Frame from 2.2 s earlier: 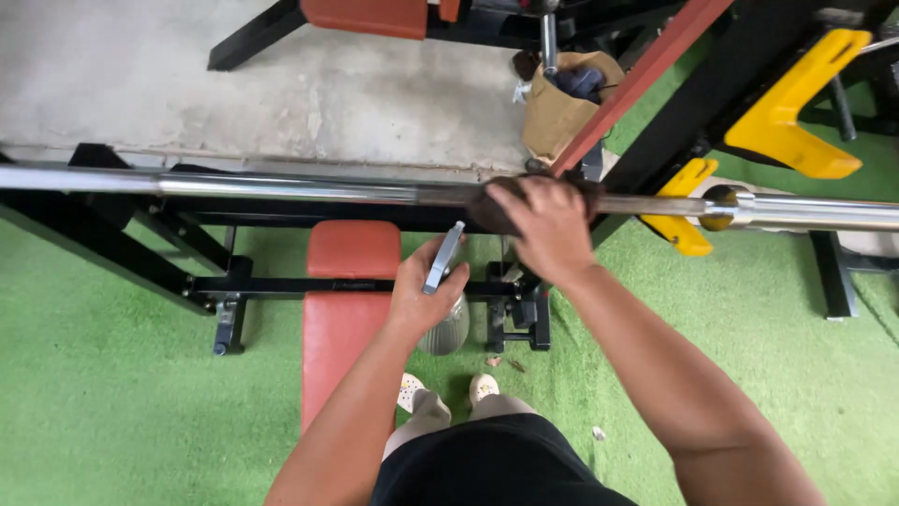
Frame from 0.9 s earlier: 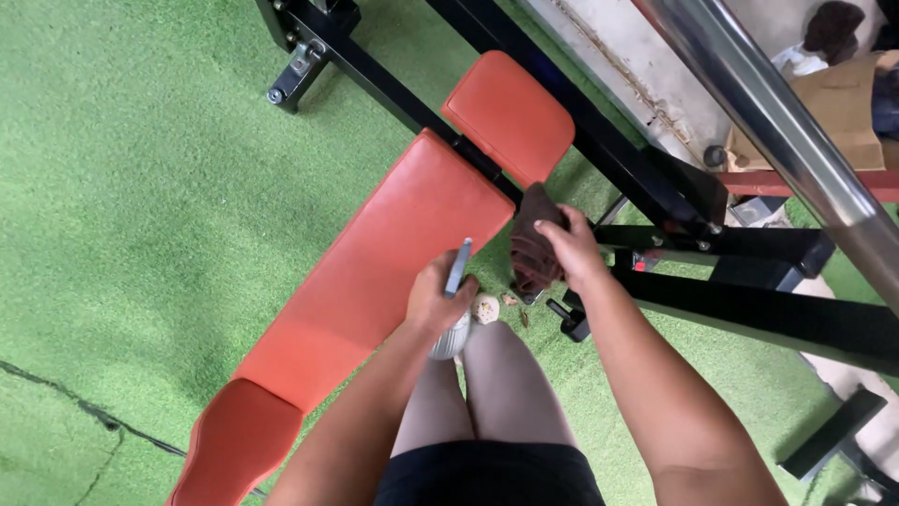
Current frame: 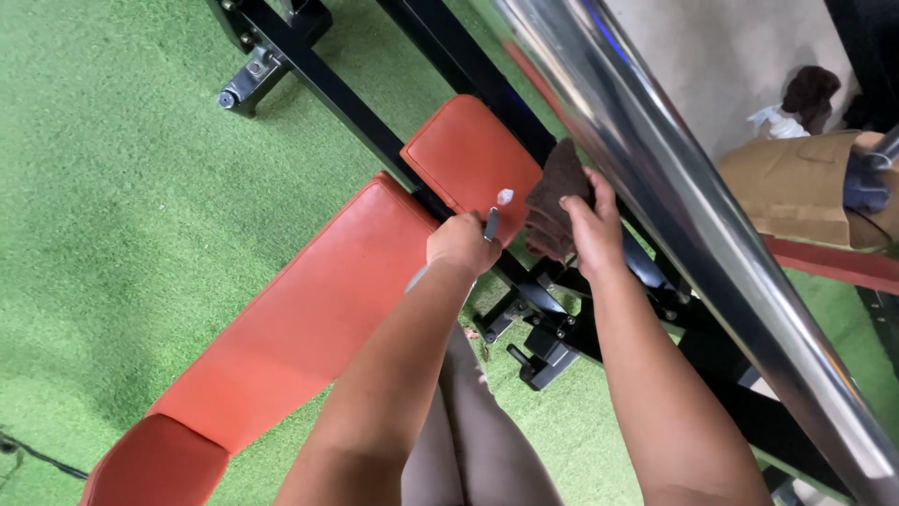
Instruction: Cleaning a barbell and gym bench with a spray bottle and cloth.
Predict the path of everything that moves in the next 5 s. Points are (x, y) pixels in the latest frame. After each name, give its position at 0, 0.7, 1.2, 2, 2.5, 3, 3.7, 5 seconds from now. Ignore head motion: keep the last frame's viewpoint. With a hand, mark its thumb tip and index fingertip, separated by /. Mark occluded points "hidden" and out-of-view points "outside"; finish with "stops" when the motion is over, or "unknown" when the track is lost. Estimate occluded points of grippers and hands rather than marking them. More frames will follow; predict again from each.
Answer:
clear ribbed spray bottle with grey trigger: (461, 259) (415, 291) (422, 285) (438, 282) (425, 283) (404, 309) (400, 327) (349, 413)
dark brown cloth: (558, 201) (417, 151) (500, 244) (493, 198) (449, 101) (421, 215) (428, 239) (379, 274)
left hand: (493, 245)/(478, 232) (426, 259)/(413, 233) (433, 256)/(422, 233) (446, 255)/(434, 230) (433, 256)/(423, 232) (407, 280)/(393, 255) (402, 299)/(385, 276) (358, 387)/(349, 373)
right hand: (563, 203)/(578, 171) (398, 198)/(373, 168) (496, 275)/(487, 248) (491, 199)/(502, 164) (438, 78)/(442, 67) (431, 244)/(408, 205) (435, 264)/(432, 223) (380, 293)/(357, 262)

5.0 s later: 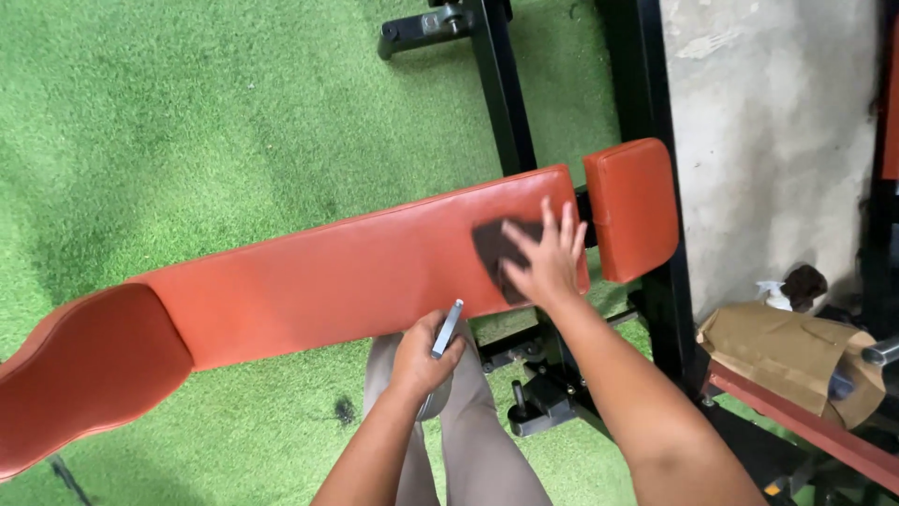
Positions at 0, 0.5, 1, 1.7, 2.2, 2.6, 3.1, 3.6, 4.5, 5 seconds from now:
clear ribbed spray bottle with grey trigger: (438, 365) (386, 355) (405, 318) (411, 317) (230, 335) (256, 351) (279, 367) (396, 404) (293, 444) (190, 431)
dark brown cloth: (511, 254) (446, 239) (424, 207) (479, 194) (286, 222) (456, 221) (303, 304) (556, 283) (414, 290) (184, 300)
left hand: (461, 345)/(451, 328) (397, 322)/(385, 303) (421, 289)/(408, 263) (420, 283)/(407, 263) (245, 301)/(233, 275) (277, 329)/(279, 299) (301, 342)/(301, 313) (415, 384)/(417, 358) (308, 420)/(301, 384) (207, 405)/(195, 371)
right hand: (501, 271)/(499, 233) (459, 256)/(441, 216) (392, 238)/(394, 189) (458, 228)/(447, 181) (263, 258)/(236, 212) (437, 256)/(430, 212) (298, 335)/(290, 306) (537, 295)/(562, 275) (422, 339)/(393, 311) (215, 332)/(178, 321)

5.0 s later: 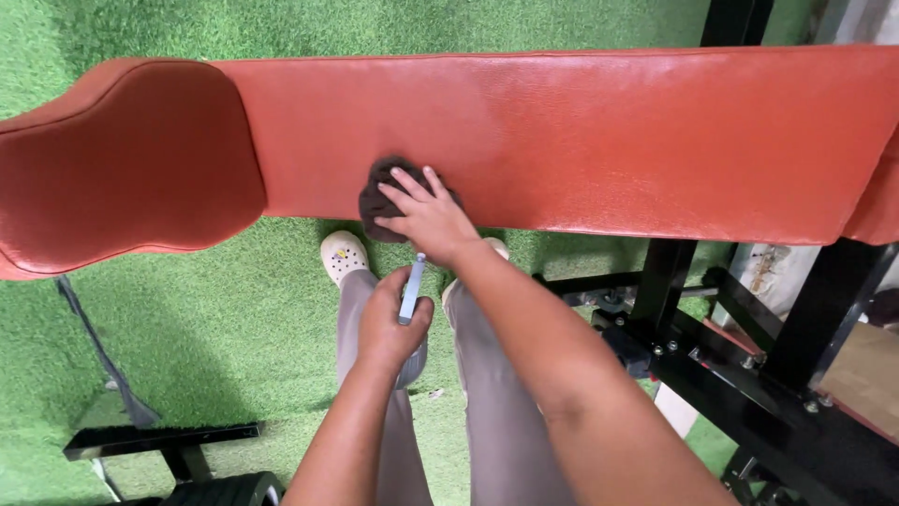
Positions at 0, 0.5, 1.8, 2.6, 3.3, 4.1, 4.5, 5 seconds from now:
clear ribbed spray bottle with grey trigger: (409, 326) (466, 284) (239, 267) (273, 297) (310, 308) (291, 339) (107, 330) outside
dark brown cloth: (398, 200) (679, 146) (207, 70) (284, 160) (288, 191) (530, 157) (150, 211) (8, 146)
left hand: (429, 303)/(414, 269) (484, 268)/(473, 235) (250, 248)/(238, 222) (282, 274)/(267, 251) (313, 285)/(299, 265) (293, 301)/(277, 274) (100, 292)/(91, 269) outside
right hand: (420, 238)/(388, 221) (640, 169)/(661, 134) (220, 130)/(191, 86) (285, 217)/(269, 182) (295, 235)/(287, 227) (516, 190)/(520, 158) (151, 237)/(152, 190) outside

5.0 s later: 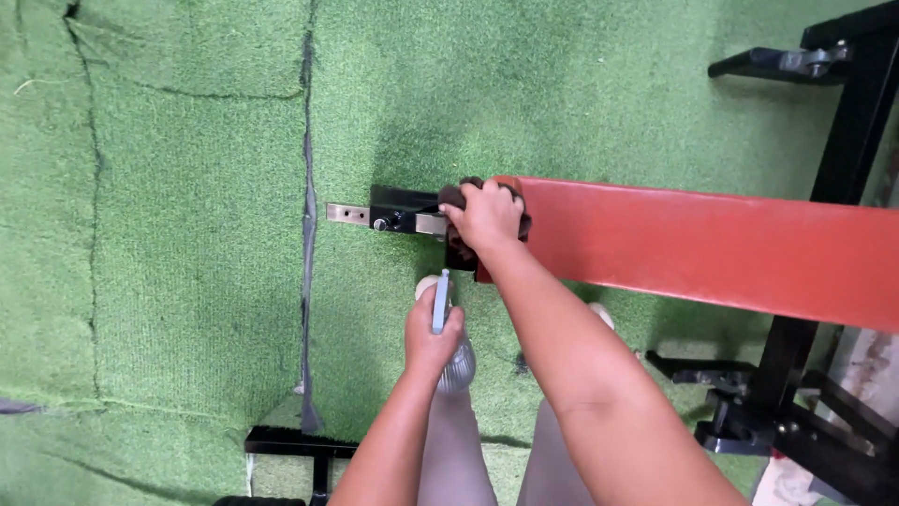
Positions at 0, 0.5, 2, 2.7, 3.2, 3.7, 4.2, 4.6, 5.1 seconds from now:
clear ribbed spray bottle with grey trigger: (448, 337) (445, 323) (353, 321) (431, 255) (444, 191) (450, 185) (467, 173) (468, 174) (466, 183)
dark brown cloth: (478, 214) (484, 236) (480, 305) (503, 292) (494, 214) (469, 264) (475, 217) (471, 298) (445, 257)
left hand: (456, 312)/(451, 287) (457, 298)/(449, 274) (397, 296)/(412, 274) (467, 254)/(477, 232) (472, 198)/(485, 186) (478, 199)/(484, 195) (479, 203)/(488, 193) (479, 207)/(486, 197) (472, 215)/(478, 206)
right hand: (443, 215)/(459, 191) (463, 275)/(459, 236) (469, 347)/(457, 310) (480, 309)/(496, 284) (468, 194)/(473, 186) (461, 263)/(467, 250) (473, 212)/(479, 201) (480, 290)/(482, 287) (433, 256)/(459, 251)

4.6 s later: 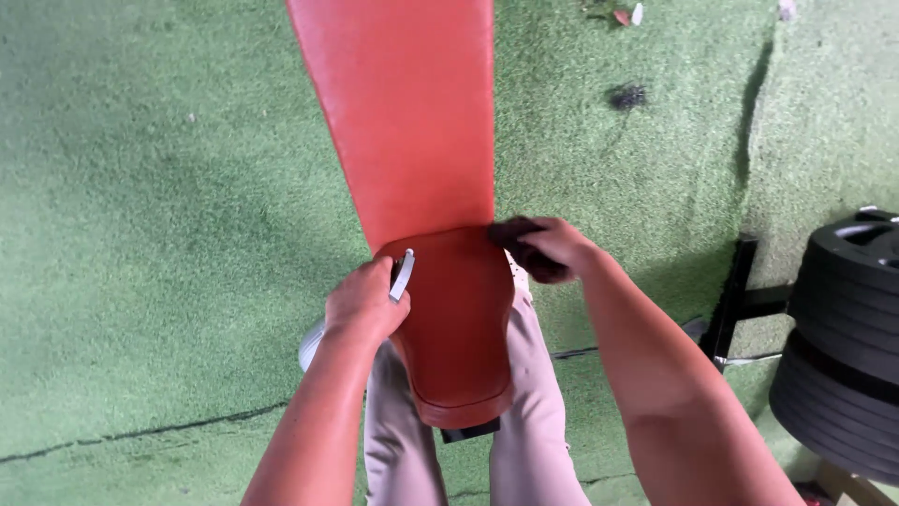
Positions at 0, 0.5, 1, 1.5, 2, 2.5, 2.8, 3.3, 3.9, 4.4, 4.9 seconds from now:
clear ribbed spray bottle with grey trigger: (360, 312) (374, 304) (365, 306) (365, 313) (367, 296) (365, 373) outside hidden hidden hidden hidden
dark brown cloth: (528, 246) (459, 363) (474, 235) (458, 240) (404, 217) (433, 329) (538, 340) (403, 114) hidden hidden hidden
left hand: (400, 292)/(389, 277) (413, 291)/(404, 277) (404, 286)/(392, 274) (380, 294)/(369, 286) (381, 288)/(371, 268) (377, 338)/(370, 310) (372, 481)/(346, 345) unknown
right hand: (518, 238)/(515, 227) (457, 381)/(452, 342) (478, 224)/(474, 215) (454, 237)/(449, 221) (380, 243)/(383, 214) (444, 377)/(417, 338) (557, 365)/(526, 295) outside/(397, 30) unknown

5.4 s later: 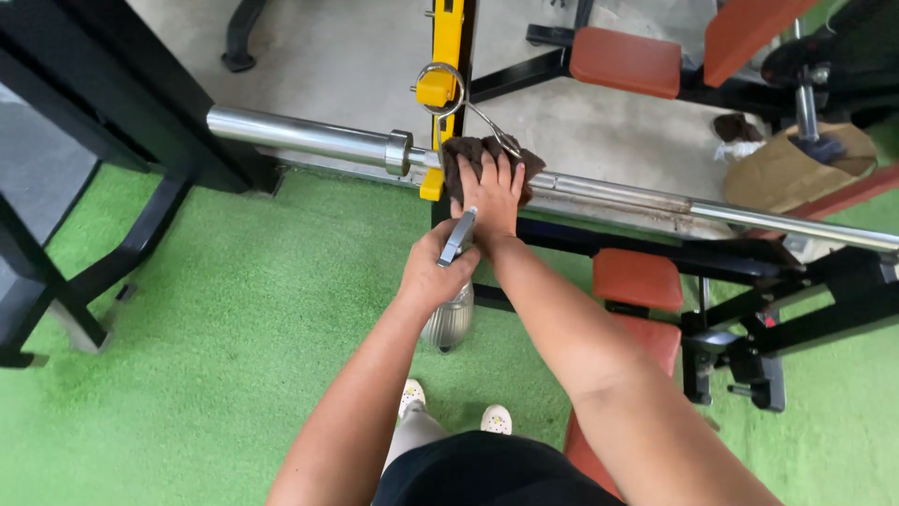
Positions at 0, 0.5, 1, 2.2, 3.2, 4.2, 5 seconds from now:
clear ribbed spray bottle with grey trigger: (451, 288) (472, 268) (563, 282) (731, 303) (399, 259) (313, 272) (293, 249)
dark brown cloth: (487, 166) (682, 228) (670, 229) outside (547, 189) (370, 160) (335, 166)
left hand: (474, 256)/(468, 224) (505, 249)/(510, 221) (600, 266)/(609, 235) (772, 292)/(775, 254) (417, 229)/(418, 204) (321, 242)/(311, 210) (298, 221)/(287, 192)
right hand: (458, 204)/(463, 158) (646, 234)/(668, 207) (639, 261)/(654, 216) (892, 288)/outside (547, 224)/(542, 181) (349, 171)/(371, 134) (338, 194)/(306, 151)

